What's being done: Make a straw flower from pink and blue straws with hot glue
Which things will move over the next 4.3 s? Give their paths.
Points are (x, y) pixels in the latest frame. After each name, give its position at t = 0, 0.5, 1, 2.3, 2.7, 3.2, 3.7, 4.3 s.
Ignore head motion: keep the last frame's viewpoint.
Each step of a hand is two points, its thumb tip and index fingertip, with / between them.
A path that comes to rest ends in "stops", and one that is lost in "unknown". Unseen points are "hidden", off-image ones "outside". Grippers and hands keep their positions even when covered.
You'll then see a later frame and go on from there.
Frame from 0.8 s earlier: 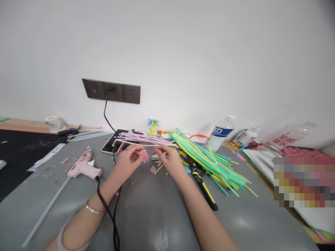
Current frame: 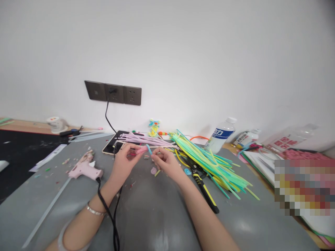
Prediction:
pink straw bundle: (141, 150) (142, 150) (145, 152) (149, 161) (149, 158) (146, 157) stops
left hand: (143, 152)/(141, 151) (144, 152)/(141, 149) (145, 152)/(143, 150) (149, 158)/(148, 158) (149, 156)/(147, 157) (146, 153)/(147, 152) stops
right hand: (150, 155)/(153, 158) (150, 157)/(154, 161) (152, 155)/(155, 161) (153, 156)/(151, 156) (152, 154)/(154, 158) (155, 152)/(156, 157) stops

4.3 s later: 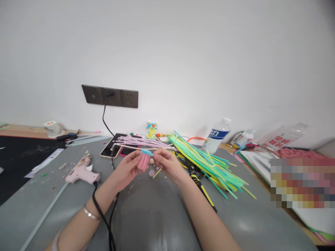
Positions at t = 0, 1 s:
pink straw bundle: (143, 162) (143, 172)
blue coiled disc: (147, 153) (147, 163)
left hand: (144, 157)/(144, 156) (147, 164)/(148, 166)
right hand: (154, 155)/(155, 160) (147, 165)/(146, 168)

